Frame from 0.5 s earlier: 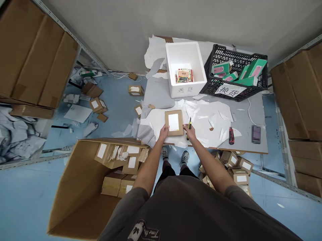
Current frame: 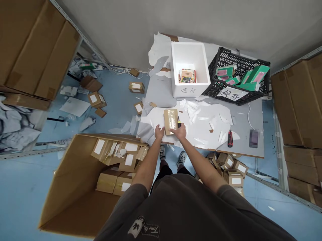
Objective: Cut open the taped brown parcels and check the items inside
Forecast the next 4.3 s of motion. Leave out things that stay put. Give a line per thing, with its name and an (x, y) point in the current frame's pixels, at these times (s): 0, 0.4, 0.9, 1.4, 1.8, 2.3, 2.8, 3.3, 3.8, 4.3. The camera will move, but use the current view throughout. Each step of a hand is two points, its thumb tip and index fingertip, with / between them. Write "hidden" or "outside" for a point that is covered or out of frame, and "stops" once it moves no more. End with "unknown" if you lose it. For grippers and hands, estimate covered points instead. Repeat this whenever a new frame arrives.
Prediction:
small taped brown parcel: (171, 121) (171, 121) (176, 121) (174, 121) (177, 120) (179, 120) (174, 124) stops
yellow and black utility knife: (180, 125) (181, 123) (176, 113) (176, 114) (190, 133) (197, 138) (194, 139) (192, 134) (193, 136) (190, 140)
right hand: (171, 129)/(179, 125) (174, 123)/(178, 124) (174, 114)/(176, 115) (176, 125)/(178, 121) (185, 134)/(187, 133) (192, 136)/(194, 137) (189, 135)/(191, 137) (188, 132)/(189, 135) (187, 132)/(190, 136) (183, 134)/(187, 138)

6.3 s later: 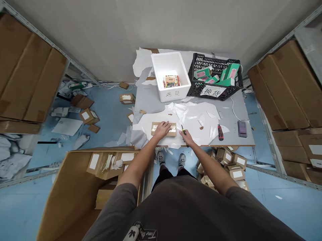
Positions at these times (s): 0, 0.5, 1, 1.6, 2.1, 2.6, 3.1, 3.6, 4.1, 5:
yellow and black utility knife: (184, 133) (178, 120) (176, 117) (173, 113) (180, 130) (178, 126) (184, 132) (184, 134) (181, 127) (180, 126)
left hand: (169, 129)/(171, 124) (158, 132)/(156, 126) (158, 135)/(164, 132) (170, 131)/(167, 124) (169, 131)/(168, 124) (167, 133)/(167, 124) (168, 134)/(167, 123) (166, 128)/(168, 122) (165, 127)/(168, 123) (166, 125)/(167, 125)
right hand: (180, 131)/(183, 133) (171, 120)/(177, 120) unknown

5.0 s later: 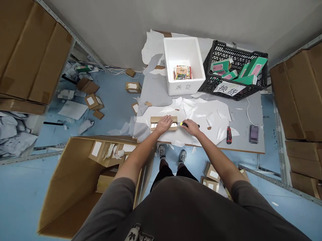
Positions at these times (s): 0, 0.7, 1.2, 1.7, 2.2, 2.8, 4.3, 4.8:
yellow and black utility knife: (187, 125) (202, 128) (204, 129) stops
white foam wrapping sheet: hidden hidden hidden hidden (160, 130) (160, 130) (165, 117) (162, 118)
left hand: (172, 122)/(173, 121) (172, 122)/(172, 121) (173, 121)/(173, 119) (149, 119)/(150, 118) (159, 134)/(159, 133) (161, 145)/(161, 134) (166, 135)/(165, 134) (166, 136)/(164, 133)
right hand: (182, 125)/(182, 124) (206, 123)/(203, 127) (181, 127)/(183, 125) (167, 121)/(172, 116) (167, 126)/(171, 117) (165, 130)/(163, 132) (165, 123)/(167, 123) (160, 124)/(163, 125)

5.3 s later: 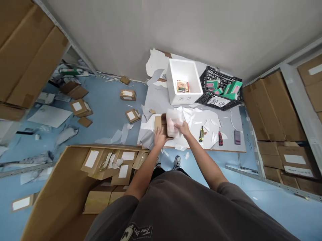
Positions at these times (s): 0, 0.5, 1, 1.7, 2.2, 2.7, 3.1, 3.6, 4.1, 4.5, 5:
white foam wrapping sheet: (174, 123) (180, 130) (180, 130) (190, 129) (178, 130) (176, 129) (176, 129) (184, 134) stops
flat pink printed packet: (174, 125) (189, 131) (191, 130) (198, 129) (188, 130) (186, 128) (188, 129) (188, 129) (190, 130) (189, 130) (215, 128)
left hand: (167, 140)/(166, 139) (178, 141)/(179, 138) (179, 138)/(176, 135) (186, 136)/(185, 132) (179, 137)/(177, 132) (178, 138)/(177, 135) (175, 142)/(173, 134) (174, 142)/(173, 135) (177, 141)/(178, 135) (179, 141)/(180, 135) (191, 129)/(189, 121)
right hand: (175, 125)/(176, 122) (183, 133)/(184, 133) (184, 134)/(185, 135) (188, 134)/(189, 133) (183, 136)/(183, 132) (177, 136)/(181, 132) (176, 135)/(181, 130) (196, 134)/(197, 136) (187, 135)/(186, 133) (185, 134)/(187, 133) (204, 129)/(204, 125)

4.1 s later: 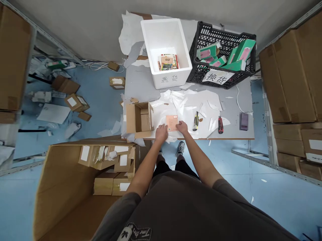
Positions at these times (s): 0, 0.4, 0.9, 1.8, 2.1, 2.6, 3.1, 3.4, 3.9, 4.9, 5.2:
flat pink printed packet: (172, 122) (171, 123) (179, 119) (199, 108) (194, 106) (189, 100) (169, 82) (170, 65) (168, 60) stops
left hand: (166, 132)/(167, 125) (168, 132)/(170, 125) (171, 121)/(170, 111) (198, 120)/(195, 103) (185, 120)/(183, 102) (179, 119)/(176, 100) (158, 104)/(162, 83) (162, 80)/(164, 59) (163, 61)/(159, 38) (165, 131)/(167, 127) (167, 128)/(170, 128)
right hand: (177, 125)/(177, 122) (175, 125)/(178, 123) (185, 122)/(188, 115) (200, 124)/(202, 109) (202, 120)/(205, 107) (197, 120)/(199, 105) (166, 94)/(179, 69) (167, 76)/(169, 48) (174, 58)/(177, 33) (186, 127)/(187, 123) (183, 126)/(181, 124)

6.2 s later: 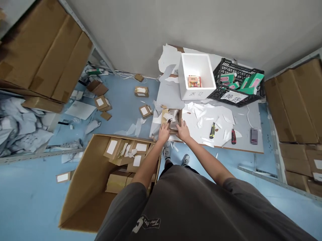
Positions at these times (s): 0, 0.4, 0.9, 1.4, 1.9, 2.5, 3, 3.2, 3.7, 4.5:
small taped brown parcel: (172, 120) (187, 119) (265, 147) (319, 200) (289, 193) hidden hidden hidden hidden hidden
white foam wrapping sheet: (171, 118) (185, 118) (254, 141) (300, 190) hidden hidden hidden hidden hidden hidden
left hand: (169, 134)/(172, 132) (179, 134)/(181, 135) (243, 153)/(243, 154) (290, 189)/(305, 189) (281, 165)/(294, 158) (186, 174)/(177, 166) (130, 215)/(111, 218) (108, 219)/(85, 223) (105, 218)/(87, 223) (142, 185)/(136, 192)
right hand: (177, 134)/(175, 125) (189, 135)/(191, 125) (249, 160)/(259, 153) (291, 194)/(313, 195) (296, 171)/(312, 164) (199, 155)/(196, 144) (144, 188)/(125, 187) (126, 189)/(104, 187) (110, 191)/(86, 193) (135, 183)/(124, 181)

